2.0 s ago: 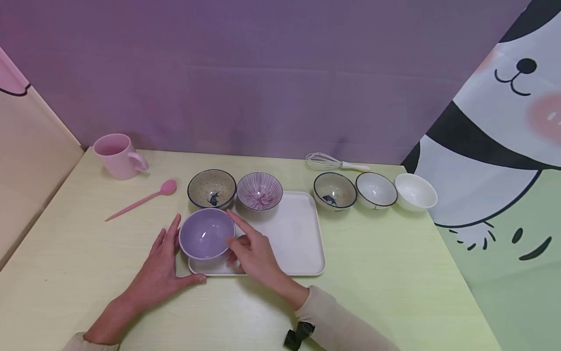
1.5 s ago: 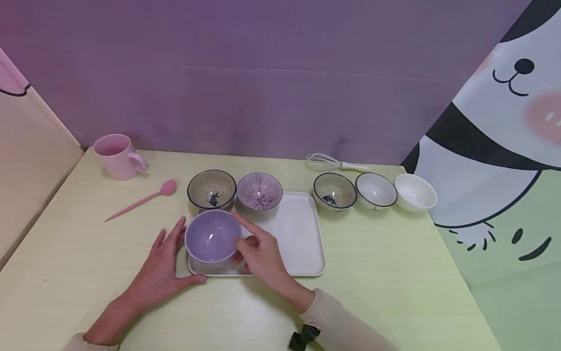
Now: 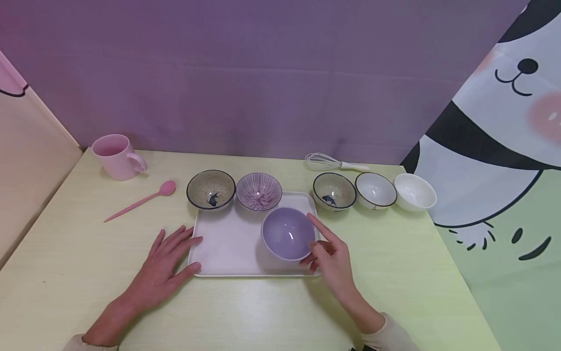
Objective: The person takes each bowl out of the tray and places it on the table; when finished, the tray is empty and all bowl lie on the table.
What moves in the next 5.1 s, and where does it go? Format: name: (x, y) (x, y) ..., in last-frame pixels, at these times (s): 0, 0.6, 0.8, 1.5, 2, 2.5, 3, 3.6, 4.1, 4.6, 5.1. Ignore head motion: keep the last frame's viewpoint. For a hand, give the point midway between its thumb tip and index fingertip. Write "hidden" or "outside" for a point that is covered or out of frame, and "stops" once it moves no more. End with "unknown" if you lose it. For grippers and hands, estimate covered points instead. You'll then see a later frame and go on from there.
plain purple bowl: (288, 235) (321, 232) (332, 233) (366, 235) (388, 234) (414, 234) (428, 238) (432, 238) (432, 235) stops
right hand: (321, 228) (352, 228) (363, 229) (396, 235) (418, 235) (443, 240) (455, 243) (461, 247) (461, 243) stops

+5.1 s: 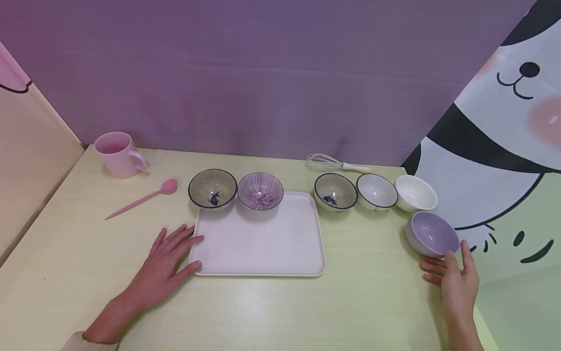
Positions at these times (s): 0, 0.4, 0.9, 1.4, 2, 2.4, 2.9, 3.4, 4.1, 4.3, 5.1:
right hand: (463, 245) (461, 244) (453, 237) (422, 230) (380, 222) (357, 217) (329, 215) (309, 210) (297, 201) (295, 199) (287, 190)

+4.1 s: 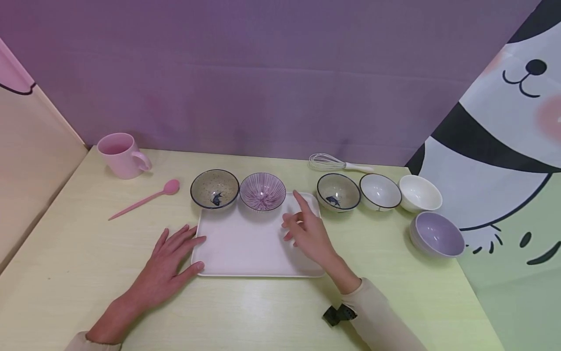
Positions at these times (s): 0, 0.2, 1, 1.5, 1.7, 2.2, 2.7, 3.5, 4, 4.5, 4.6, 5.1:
purple striped bowl: (263, 193) (263, 193) (263, 193) (263, 192) (263, 192) (263, 194) (268, 198) (285, 210) (302, 217) (322, 228) (328, 231) (348, 237)
right hand: (299, 202) (298, 199) (289, 190) (289, 190) (289, 191) (291, 191) (296, 196) (313, 207) (331, 215) (350, 225) (357, 228) (375, 234)

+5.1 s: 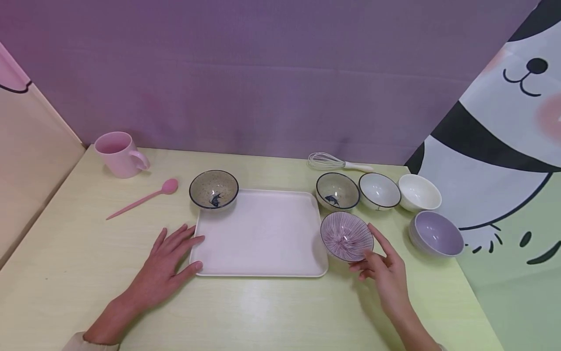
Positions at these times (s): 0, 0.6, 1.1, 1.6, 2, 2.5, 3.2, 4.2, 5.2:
purple striped bowl: (347, 237) (370, 239) (383, 241) (391, 239) stops
right hand: (374, 234) (395, 237) (408, 240) (416, 241) (418, 241) (420, 240) (419, 239) (416, 241) (360, 226)

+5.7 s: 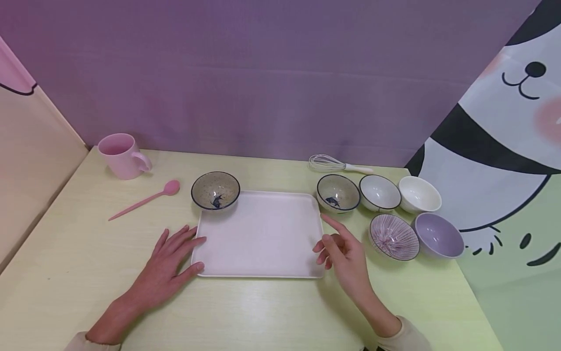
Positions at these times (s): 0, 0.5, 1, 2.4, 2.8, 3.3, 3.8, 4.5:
right hand: (331, 224) (300, 222) (277, 220) (250, 185) (245, 186) (244, 188) (245, 189) (254, 192)

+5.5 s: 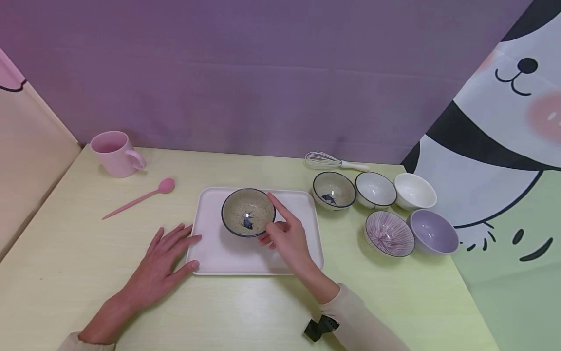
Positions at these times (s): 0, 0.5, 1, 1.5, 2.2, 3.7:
beige bowl with blue motif: (248, 213) (267, 219) (289, 224) (310, 231) (330, 238) hidden
right hand: (280, 210) (298, 216) (319, 222) (339, 228) (358, 237) unknown

